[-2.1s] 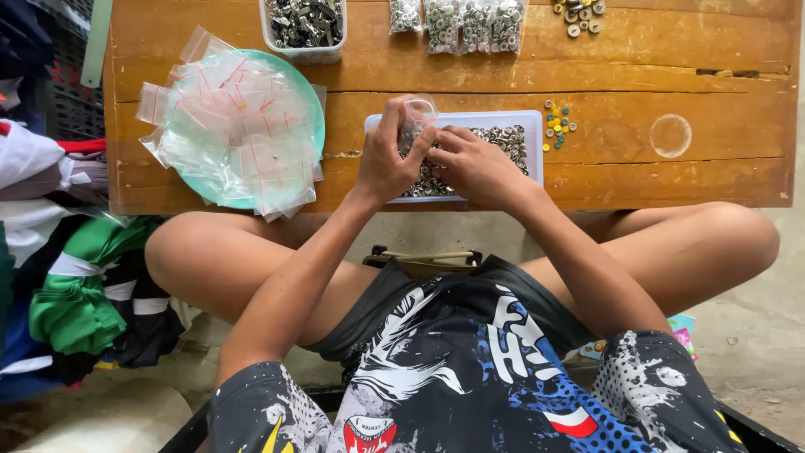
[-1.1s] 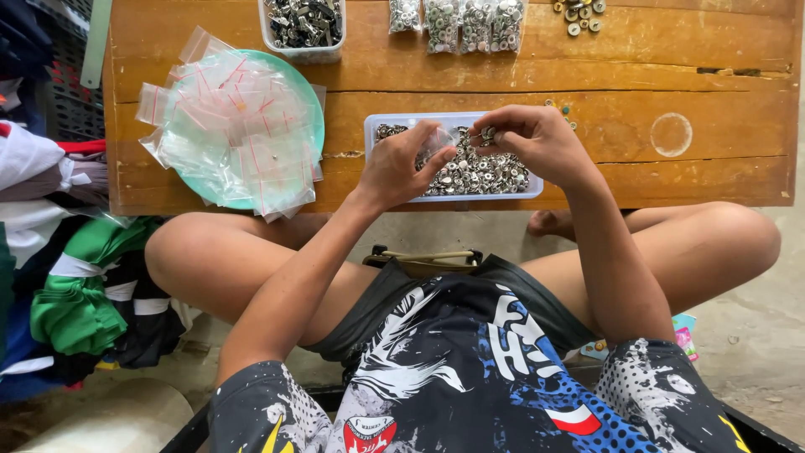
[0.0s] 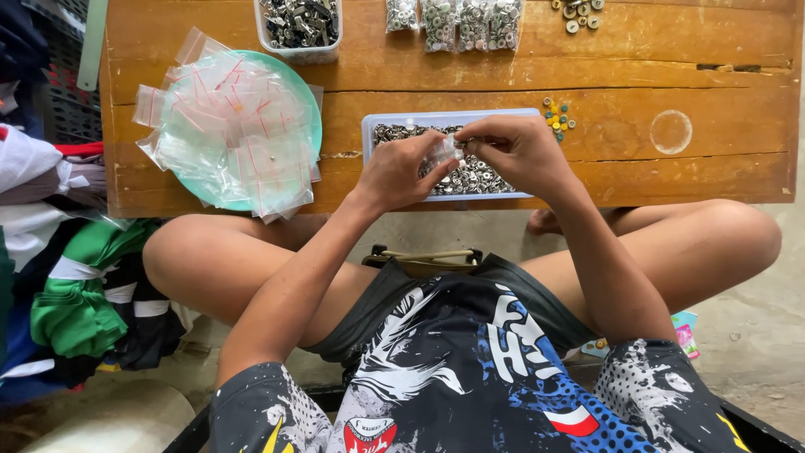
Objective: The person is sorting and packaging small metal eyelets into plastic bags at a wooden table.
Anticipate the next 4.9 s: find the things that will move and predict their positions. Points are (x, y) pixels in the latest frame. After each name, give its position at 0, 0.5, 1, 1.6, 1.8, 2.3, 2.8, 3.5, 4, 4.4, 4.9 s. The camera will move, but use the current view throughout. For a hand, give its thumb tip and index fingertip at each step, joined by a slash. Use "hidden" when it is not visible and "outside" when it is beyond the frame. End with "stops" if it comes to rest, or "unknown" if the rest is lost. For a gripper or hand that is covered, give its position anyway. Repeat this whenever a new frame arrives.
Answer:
small clear zip bag of eyelets: (443, 152) (445, 150) (428, 135) (427, 133) (423, 128) (445, 148) (445, 149) (416, 122) (416, 122) (422, 128) (422, 131)
left hand: (452, 164)/(447, 145) (454, 164)/(448, 144) (449, 151)/(437, 119) (446, 146)/(436, 123) (442, 140)/(429, 118) (455, 159)/(447, 135) (454, 160)/(448, 136) (426, 122)/(430, 109) (427, 124)/(426, 109) (429, 130)/(429, 130) (431, 133)/(432, 130)
right hand: (470, 145)/(458, 134) (474, 137)/(468, 126) (494, 132)/(494, 130) (471, 154)/(465, 147) (481, 146)/(473, 145) (495, 134)/(475, 124) (469, 142)/(464, 131) (459, 136)/(449, 130) (444, 152)/(437, 148) (525, 98)/(524, 96) (550, 105)/(552, 108)

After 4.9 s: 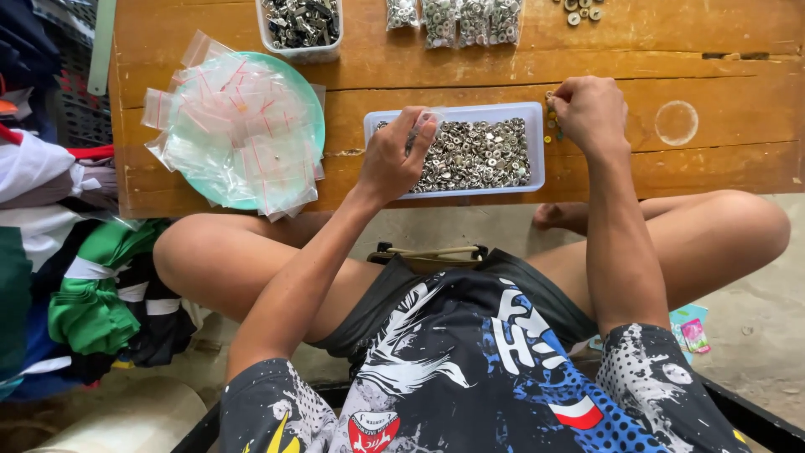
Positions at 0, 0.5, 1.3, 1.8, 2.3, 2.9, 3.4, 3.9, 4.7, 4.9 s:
small clear zip bag of eyelets: (423, 126) (423, 124) (424, 125) (425, 126) (445, 141) (450, 149) (440, 134) (436, 126) stops
left hand: (432, 127)/(432, 125) (434, 124)/(437, 121) (436, 127)/(438, 124) (437, 128)/(438, 123) (452, 147)/(449, 130) (454, 158)/(455, 134) (445, 141)/(448, 124) (443, 147)/(441, 108) (451, 150)/(438, 138) (453, 146)/(439, 134)
right hand: (553, 98)/(554, 101) (485, 135)/(481, 131) (472, 144)/(469, 142) (475, 145)/(470, 145) (480, 138)/(471, 128) (479, 143)/(467, 131) (473, 154)/(467, 120) (467, 155)/(463, 153) (478, 146)/(470, 137) (483, 141)/(473, 133)

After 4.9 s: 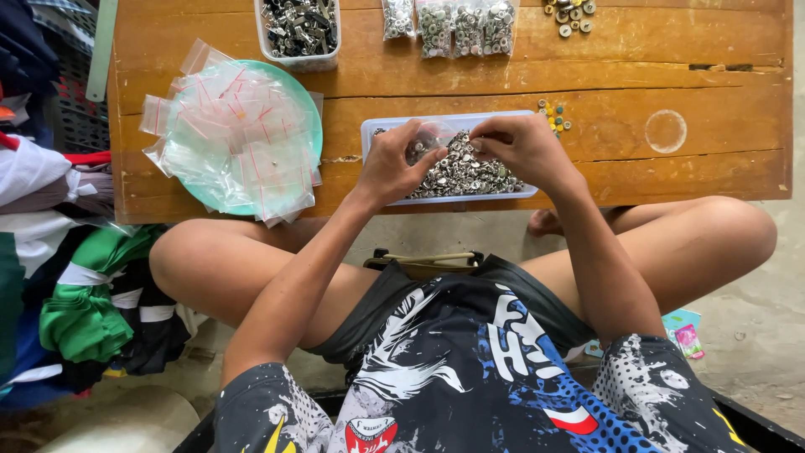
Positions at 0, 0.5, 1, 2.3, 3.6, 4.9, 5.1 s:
small clear zip bag of eyelets: (429, 138) (441, 149) (441, 153) (434, 144) (435, 148) (443, 155) (432, 143)
pinch of silver eyelets: hidden hidden hidden hidden (483, 144) (465, 139) hidden
left hand: (448, 154)/(435, 142) (452, 162)/(441, 152) (451, 167)/(443, 157) (449, 161)/(442, 139) (450, 159)/(437, 144) (453, 164)/(450, 152) (438, 135)/(446, 138)
right hand: (477, 149)/(467, 142) (479, 140)/(467, 125) (466, 141)/(456, 132) (476, 155)/(469, 153) (485, 140)/(478, 133) (473, 142)/(468, 129) (485, 131)/(479, 122)

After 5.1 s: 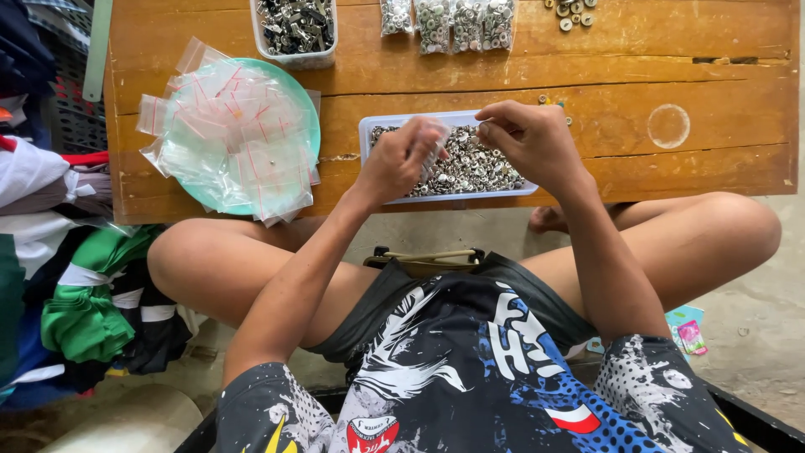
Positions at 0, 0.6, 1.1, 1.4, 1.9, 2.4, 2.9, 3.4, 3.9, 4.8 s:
small clear zip bag of eyelets: (431, 141) (425, 128) (421, 139) (415, 133) (424, 133) (437, 155) (438, 157) (438, 157) (434, 148) (430, 144)
pinch of silver eyelets: hidden hidden hidden hidden hidden (473, 141) (457, 148) (457, 151) hidden hidden
left hand: (438, 132)/(445, 135) (443, 150)/(428, 123) (448, 152)/(434, 138) (443, 140)/(429, 136) (445, 146)/(425, 126) (450, 171)/(442, 154) (452, 176)/(441, 163) (451, 175)/(446, 164) (443, 157)/(444, 155) (451, 153)/(445, 145)
right hand: (485, 128)/(479, 119) (465, 153)/(459, 151) (483, 144)/(471, 126) (487, 140)/(480, 134) (474, 152)/(466, 146) (480, 141)/(467, 130) (464, 152)/(451, 138) (467, 151)/(453, 142) (483, 143)/(470, 140) (479, 148)/(471, 143)

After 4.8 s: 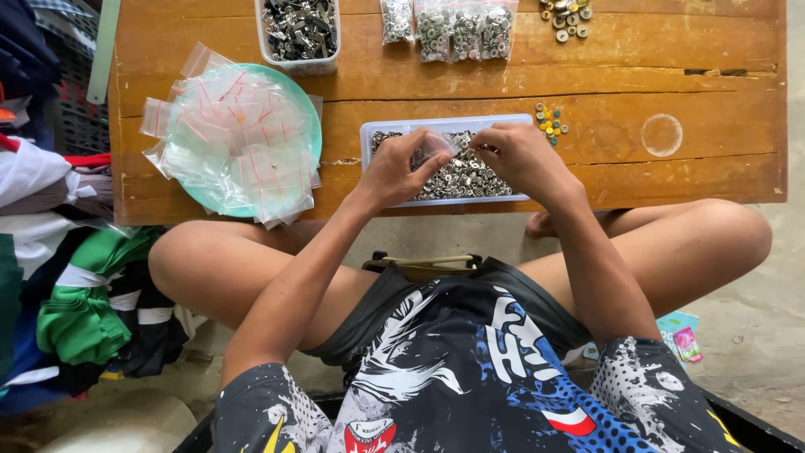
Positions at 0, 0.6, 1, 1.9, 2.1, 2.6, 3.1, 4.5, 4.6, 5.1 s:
small clear zip bag of eyelets: (431, 148) (441, 156) (442, 156) (419, 128) (428, 134) stops
pinch of silver eyelets: (485, 148) (464, 144) (466, 146) hidden hidden hidden hidden hidden hidden hidden
left hand: (452, 158)/(446, 150) (451, 168)/(447, 160) (450, 165)/(451, 159) (437, 149)/(433, 106) (447, 161)/(442, 115) (440, 150)/(437, 123) (439, 143)/(436, 119) (444, 142)/(437, 148) (447, 141)/(443, 145) (444, 138)/(440, 134)
right hand: (479, 153)/(471, 149) (474, 143)/(461, 133) (472, 141)/(463, 133) (465, 174)/(449, 158) (468, 167)/(456, 155) (481, 159)/(468, 152) (447, 187)/(439, 163) (460, 174)/(446, 164) (466, 165)/(452, 161) (479, 153)/(471, 150)

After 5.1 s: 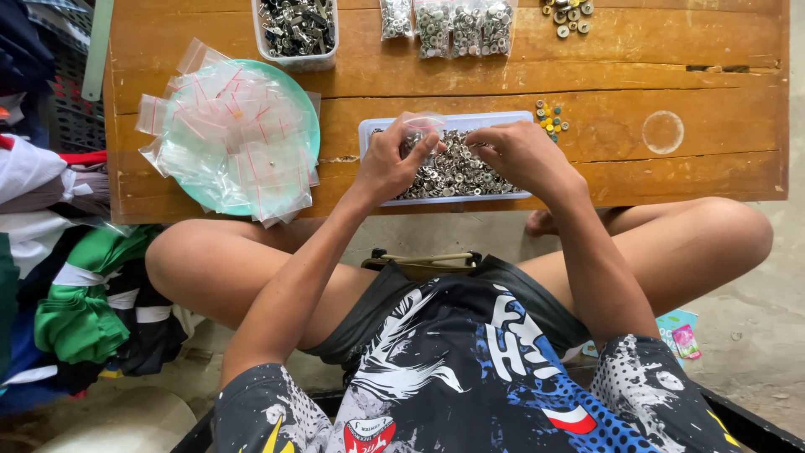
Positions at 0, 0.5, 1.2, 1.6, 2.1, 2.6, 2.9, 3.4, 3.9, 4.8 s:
small clear zip bag of eyelets: (421, 132) (423, 134) (440, 149) (443, 154) (435, 146) (428, 145) (429, 147) (430, 147) (432, 148) (426, 136)
left hand: (443, 136)/(439, 132) (446, 146)/(429, 124) (452, 161)/(444, 142) (454, 168)/(448, 148) (444, 153)/(441, 141) (443, 149)/(440, 142) (445, 152)/(441, 143) (446, 153)/(442, 147) (447, 155)/(443, 146) (442, 143)/(439, 124)
right hand: (478, 151)/(470, 148) (470, 172)/(463, 154) (481, 137)/(469, 135) (465, 145)/(453, 137) (444, 177)/(443, 150) (473, 154)/(462, 151) (476, 155)/(467, 154) (476, 150)/(465, 152) (476, 127)/(467, 127) (442, 184)/(432, 157)

